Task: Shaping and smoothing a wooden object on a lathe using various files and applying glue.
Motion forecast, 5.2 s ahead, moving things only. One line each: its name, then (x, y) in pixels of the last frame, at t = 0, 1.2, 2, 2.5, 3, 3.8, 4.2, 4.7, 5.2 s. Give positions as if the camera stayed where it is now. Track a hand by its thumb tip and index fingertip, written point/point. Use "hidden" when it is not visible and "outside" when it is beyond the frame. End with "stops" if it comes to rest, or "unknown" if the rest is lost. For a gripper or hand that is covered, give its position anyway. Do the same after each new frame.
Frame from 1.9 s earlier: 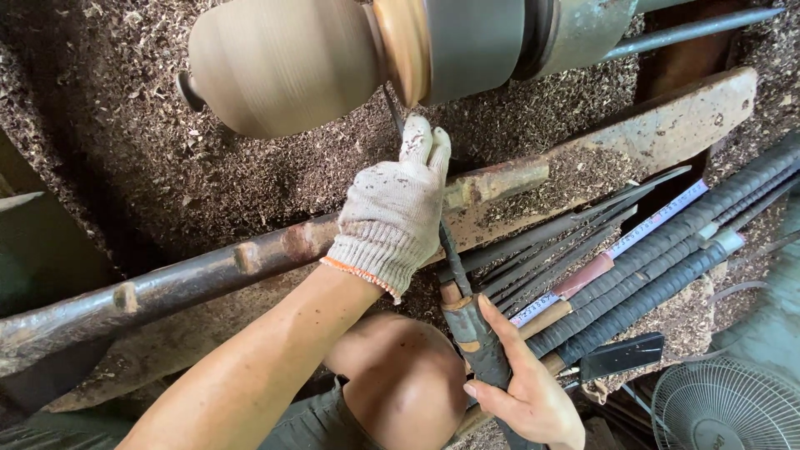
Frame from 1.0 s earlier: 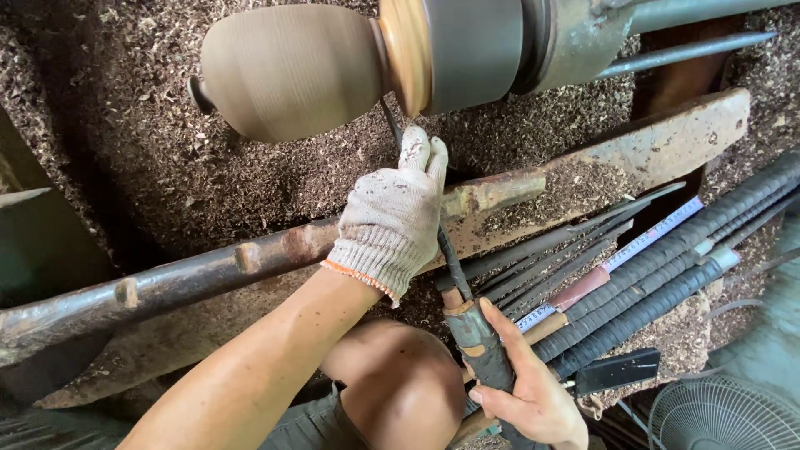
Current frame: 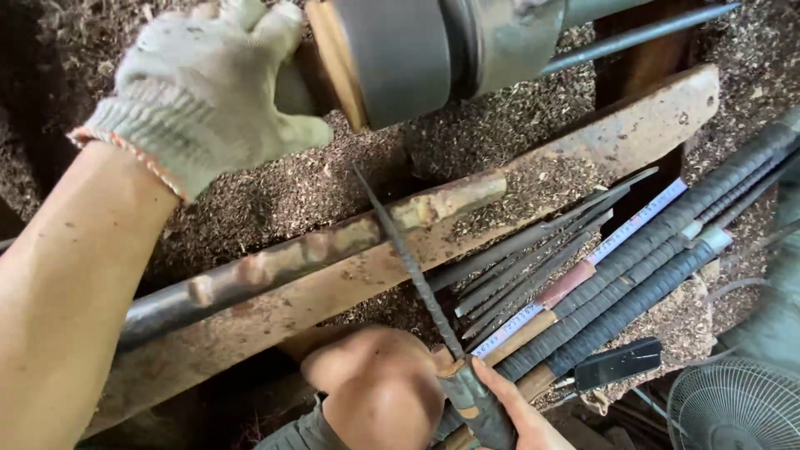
turning chisel with black-wrapped handle: (450, 344) (471, 304) (464, 307) stops
left hand: (327, 132)/(278, 8) (397, 229)/(390, 210) (399, 227)/(394, 202) (400, 226)/(395, 201) (399, 226)/(396, 199) (405, 229)/(399, 205) (405, 230)/(401, 204) (406, 226)/(403, 202) (408, 224)/(408, 202)
right hand: (477, 448)/(472, 360) (509, 393)/(489, 304) (490, 394)/(483, 305) (484, 394)/(482, 307) (478, 392)/(480, 311) (490, 404)/(486, 306) (488, 404)/(485, 310) (481, 405)/(482, 311) (477, 404)/(478, 311)

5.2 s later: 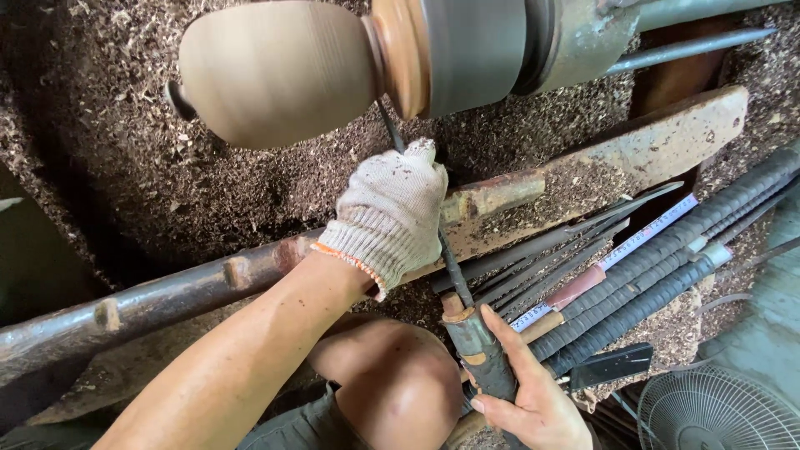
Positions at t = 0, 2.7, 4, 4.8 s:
notched metal tool rest bar: (239, 273) (239, 273) (28, 321) (407, 229)
left hand: (424, 221)/(426, 197) (208, 122)/(177, 42) (248, 324)/(239, 233) (404, 182)/(410, 185)
right hand: (479, 408)/(484, 312) (475, 291)/(510, 267) (548, 368)/(548, 355) (407, 312)/(426, 257)

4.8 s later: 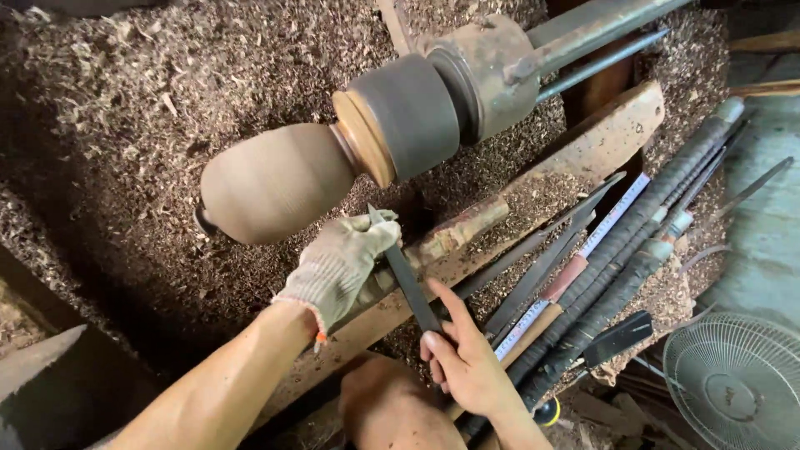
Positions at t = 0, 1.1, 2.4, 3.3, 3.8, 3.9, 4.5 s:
notched metal tool rest bar: (369, 288) (369, 288) (369, 288) (369, 288) (369, 288) (369, 288) (337, 296)
flat steel file with pointed tip: (408, 281) (394, 262) (396, 259) (537, 274) hidden hidden hidden
dark flat steel scraper file: hidden hidden hidden hidden (531, 266) (523, 257) (488, 251)
left hand: (394, 230)/(400, 229) (381, 199)/(392, 223) (383, 203)/(393, 224) unknown
right hand: (426, 341)/(430, 286) (410, 313)/(408, 276) (413, 313)/(409, 277) (508, 304)/(528, 291) (589, 226)/(590, 226) (579, 213)/(580, 214) (675, 283)/(657, 290)

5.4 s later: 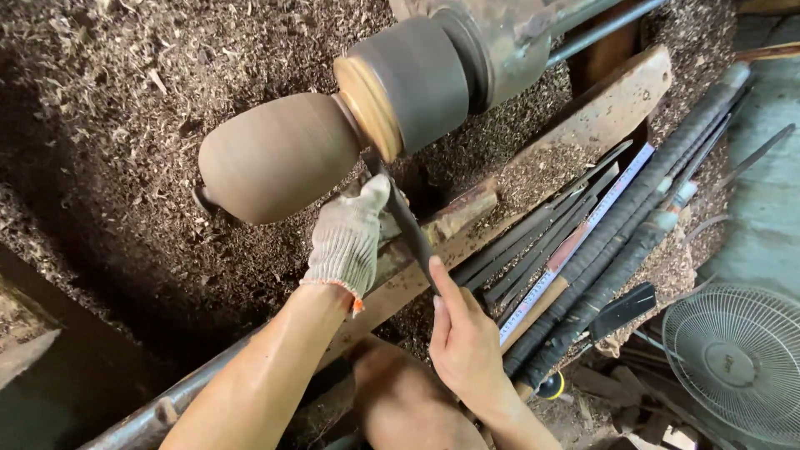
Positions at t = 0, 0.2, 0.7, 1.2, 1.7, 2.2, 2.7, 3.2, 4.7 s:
dark flat steel scraper file: (410, 229) (406, 226) (396, 231) (395, 239) (399, 234) (416, 221) (420, 214) (426, 221) (416, 229)
left hand: (384, 186)/(385, 205) (383, 184)/(376, 216) (377, 172)/(384, 189) (374, 173)/(381, 196) (378, 175)/(376, 193) (382, 170)/(380, 188) (379, 168)/(387, 184) (385, 169)/(384, 186) (367, 174)/(377, 177)
right hand: (440, 301)/(437, 259) (432, 301)/(433, 256) (413, 309)/(420, 263) (412, 309)/(412, 264) (416, 312)/(421, 265) (452, 295)/(449, 245) (471, 290)/(458, 236) (469, 283)/(458, 238) (455, 275)/(446, 243)

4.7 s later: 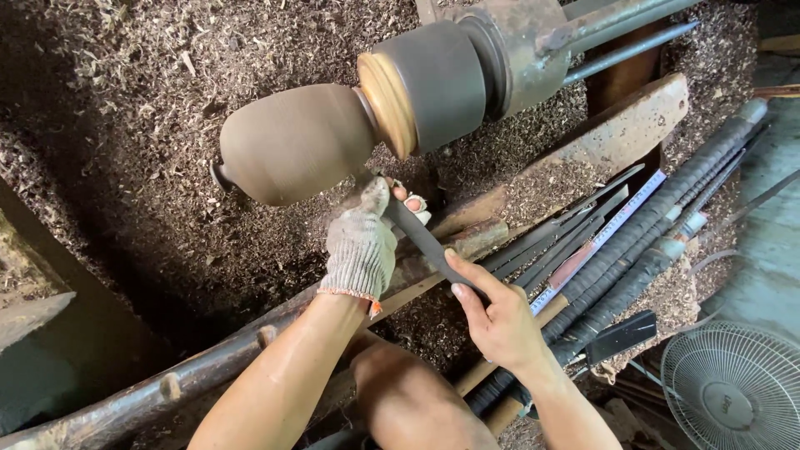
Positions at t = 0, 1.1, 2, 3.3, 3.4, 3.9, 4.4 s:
dark flat steel scraper file: (422, 239) (396, 254) (414, 244) (441, 224) (443, 220) stops
left hand: (380, 181)/(389, 184) (344, 202)/(356, 207) (370, 183)/(380, 190) (388, 167)/(397, 174) (391, 168)/(398, 172) (393, 166)/(406, 174) (393, 164)/(407, 174)
right hand: (458, 289)/(452, 255) (431, 303)/(421, 271) (451, 297)/(446, 263) (481, 271)/(468, 229) (484, 269)/(473, 231) stops

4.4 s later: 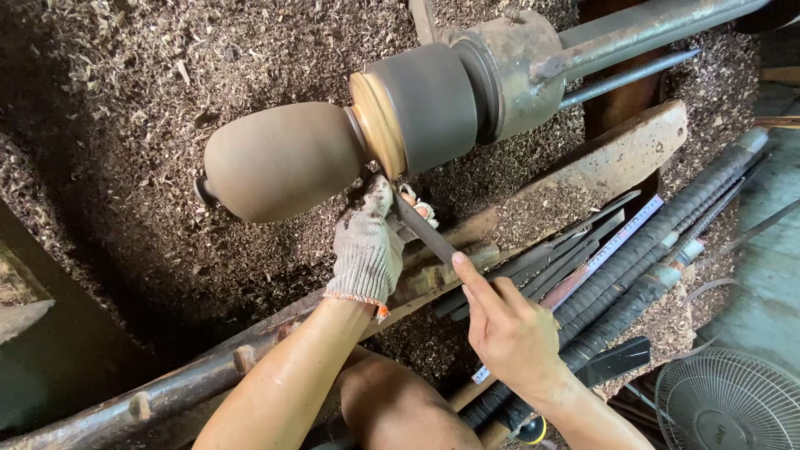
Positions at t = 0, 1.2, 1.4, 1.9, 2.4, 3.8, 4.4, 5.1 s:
dark flat steel scraper file: (428, 234) (428, 236) (428, 236) (418, 252) (403, 262) (376, 269) (345, 270) (339, 286)
left hand: (380, 181)/(395, 191) (382, 182)/(394, 190) (381, 185)/(394, 190) (377, 194)/(387, 206) (356, 208)/(369, 215) (330, 212)/(333, 220) (328, 202)/(337, 211) (302, 214)/(302, 214)
right hand: (469, 292)/(459, 253) (464, 295)/(455, 258) (465, 295)/(454, 257) (451, 304)/(446, 269) (438, 311)/(433, 278) (412, 316)/(406, 283) (361, 332)/(364, 296) (361, 339)/(363, 300)

